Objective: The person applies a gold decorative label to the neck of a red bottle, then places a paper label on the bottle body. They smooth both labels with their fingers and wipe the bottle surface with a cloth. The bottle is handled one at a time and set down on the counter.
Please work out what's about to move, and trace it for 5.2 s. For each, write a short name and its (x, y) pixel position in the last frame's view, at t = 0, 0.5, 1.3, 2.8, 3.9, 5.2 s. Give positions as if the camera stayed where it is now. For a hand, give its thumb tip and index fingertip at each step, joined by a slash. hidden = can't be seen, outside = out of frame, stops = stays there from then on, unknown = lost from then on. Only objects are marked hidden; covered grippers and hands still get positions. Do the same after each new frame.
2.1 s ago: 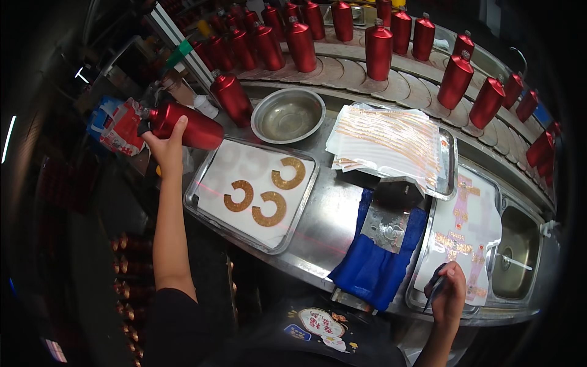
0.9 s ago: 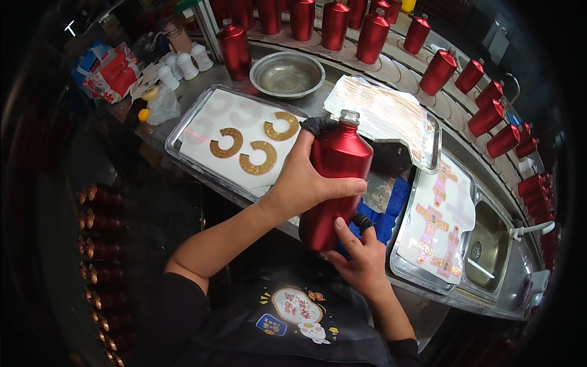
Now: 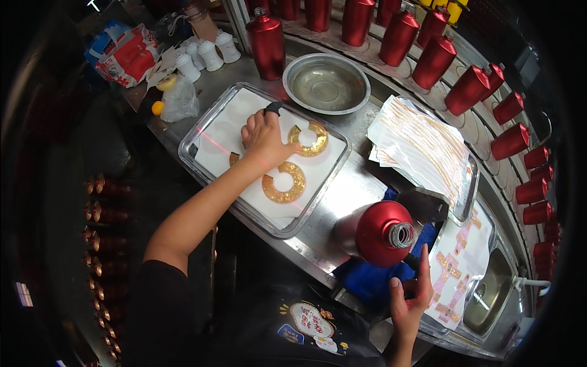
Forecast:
gold C-shaped label: (309, 139) (255, 119) (256, 205) (391, 236) (388, 235) (388, 233)
dark flat scraper: (412, 264) (414, 272) (298, 313) (382, 285) (384, 292) (385, 285)
left hand: (296, 147)/(270, 116) (238, 116)/(218, 102) (255, 203)/(241, 174) (374, 240)/(377, 188) (371, 241)/(376, 188) (360, 261)/(356, 199)
right hand: (392, 282)/(424, 247) (401, 278)/(428, 244) (283, 271)/(282, 243) (389, 247)/(435, 208) (393, 246)/(433, 205) (394, 241)/(431, 203)

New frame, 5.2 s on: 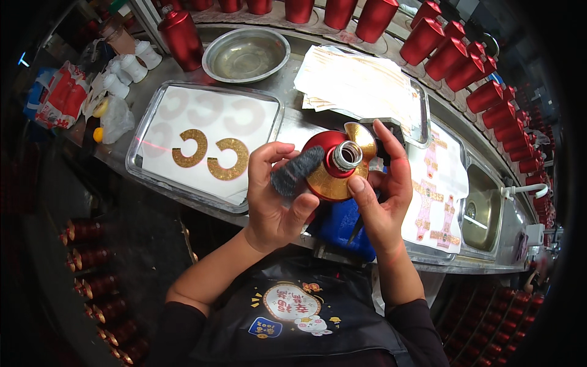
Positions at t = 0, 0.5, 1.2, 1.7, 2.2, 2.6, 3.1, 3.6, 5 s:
red bottle: (328, 165) (324, 163) (313, 170) (310, 175) (317, 178) (313, 178) (311, 180) (310, 181) (317, 180)
gold C-shaped label: (339, 170) (335, 161) (322, 166) (320, 172) (326, 177) (321, 178) (320, 179) (320, 179) (326, 180)
dark flat scraper: (359, 225) (362, 217) (362, 211) (361, 220) (365, 218) (360, 234) (360, 230) (365, 228) (373, 212)
left hand: (318, 207)/(295, 147) (340, 214)/(325, 190) (335, 208)/(315, 130) (319, 219)/(305, 138) (319, 194)/(321, 132) (327, 200)/(330, 145) (330, 200)/(331, 148) (330, 200)/(331, 148) (339, 202)/(332, 145)
right hand: (350, 176)/(377, 128) (354, 163)/(368, 118) (347, 167)/(364, 111) (349, 173)/(367, 117) (362, 169)/(378, 122) (338, 192)/(345, 148) (342, 180)/(338, 150) (342, 191)/(337, 152) (374, 165)/(357, 150)

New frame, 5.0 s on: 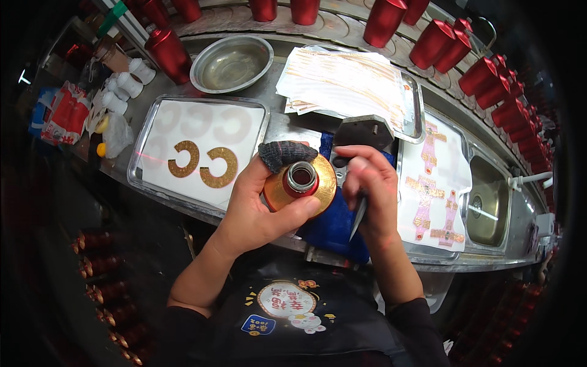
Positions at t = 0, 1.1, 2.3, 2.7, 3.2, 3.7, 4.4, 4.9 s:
gold C-shaped label: (300, 185) (307, 186) (311, 181) (313, 182) (304, 180) (307, 176) (293, 185) (287, 188)
dark flat scraper: (358, 215) (379, 184) (328, 207) (321, 210) (317, 212) (302, 214) (341, 190) (345, 145)
left hand: (314, 207)/(306, 150) (306, 217)/(307, 149) (320, 218)/(306, 148) (322, 219)/(301, 154) (325, 225)/(290, 145) (318, 206)/(290, 154) (314, 220)/(283, 163) (286, 242)/(285, 139)
right hand: (356, 167)/(340, 151) (363, 185)/(375, 171) (324, 219)/(328, 216) (319, 222)/(321, 220) (319, 225)/(319, 218) (301, 233)/(291, 229) (330, 187)/(341, 171) (330, 145)/(341, 130)

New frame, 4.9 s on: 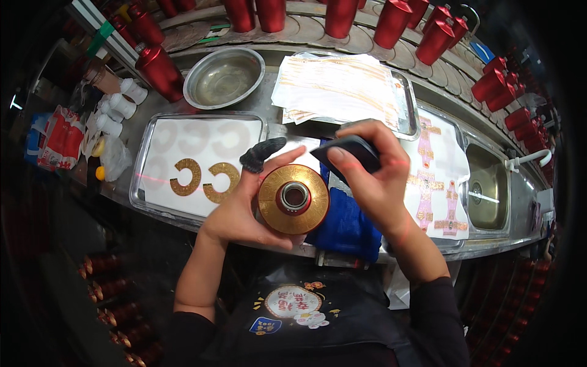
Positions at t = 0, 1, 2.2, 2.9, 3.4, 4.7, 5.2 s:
red bottle: (293, 199) (292, 207) (297, 180) (362, 224) (361, 200) stops
gold C-shaped label: (293, 200) (299, 209) (296, 176) (370, 164) (371, 149) stops
dark flat scraper: (347, 154) (282, 159) (302, 234) (399, 262) (389, 254) (423, 231) (441, 196)
thin gold strip label: hidden hidden hidden hidden hidden (323, 86) (370, 96)
left hand: (298, 252)/(286, 151) (310, 244)/(269, 148) (319, 197)/(261, 160) (387, 200)/(348, 168) (380, 194)/(339, 159) (276, 81)/(266, 76) (378, 77)/(368, 58)
right hand: (333, 156)/(342, 140) (270, 164)/(268, 144) (300, 246)/(289, 247) (377, 260)/(390, 216) (369, 247)/(385, 201) (407, 218)/(420, 175) (385, 118)/(368, 107)

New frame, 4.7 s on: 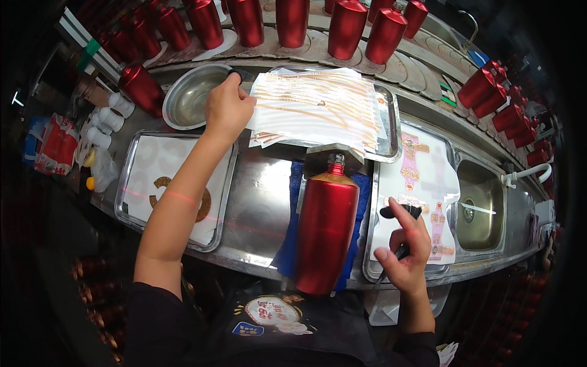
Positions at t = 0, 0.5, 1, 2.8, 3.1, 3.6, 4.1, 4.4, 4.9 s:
red bottle: (326, 228) (326, 228) (326, 228) (314, 200) (315, 199) (313, 203) stops
dark flat scraper: (391, 263) (410, 230) (431, 181) (342, 287) (341, 290) (341, 289) (340, 289) (339, 285) (337, 281)
thin gold strip label: (298, 104) (340, 116) hidden (315, 250) stops
left hand: (249, 99)/(239, 95) (336, 100)/(324, 79) (382, 81)/(382, 26) (298, 241)/(287, 205) (284, 235)/(282, 204) (297, 243)/(287, 207) (289, 263)/(287, 246) (286, 261)/(287, 245) (292, 262)/(292, 253)
right hand: (375, 248)/(392, 203) (363, 136)/(346, 125) (408, 135)/(385, 106) (334, 253)/(337, 257) (333, 256)/(336, 260) (334, 257)/(337, 261) (332, 254)/(336, 258) (331, 252)/(336, 256) (327, 250)/(331, 253)

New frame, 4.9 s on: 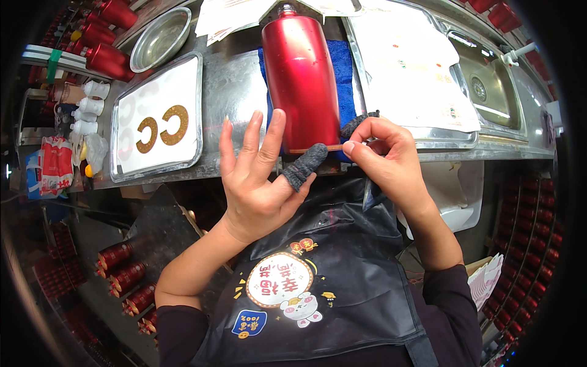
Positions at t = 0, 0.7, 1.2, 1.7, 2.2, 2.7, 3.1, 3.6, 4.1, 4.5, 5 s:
dark flat scraper: (371, 193) (386, 200) (384, 194) (374, 188) (388, 202) (388, 188) (386, 186) (376, 191) (393, 195) (388, 188) (380, 196)
thin gold strip label: (325, 148) (318, 153) (323, 150) (327, 150) (316, 157) (321, 151) (325, 150) (315, 153) (323, 153) (326, 150) (315, 153)
left hand: (303, 176)/(298, 163) (296, 179)/(283, 147) (293, 176)/(297, 154) (316, 153)/(320, 116) (293, 185)/(280, 151) (289, 180)/(287, 152) (293, 172)/(304, 149) (304, 161)/(287, 117) (290, 180)/(285, 154) (292, 172)/(303, 153) (302, 163)/(278, 116)
right hand: (345, 147)/(353, 152) (353, 156)/(359, 158) (355, 149)/(361, 151) (345, 150)/(348, 151) (353, 163)/(358, 160) (358, 148)/(363, 149) (355, 147)/(361, 150) (345, 156)/(348, 155) (364, 153)/(370, 154) (359, 148)/(363, 151) (348, 153)/(351, 156)

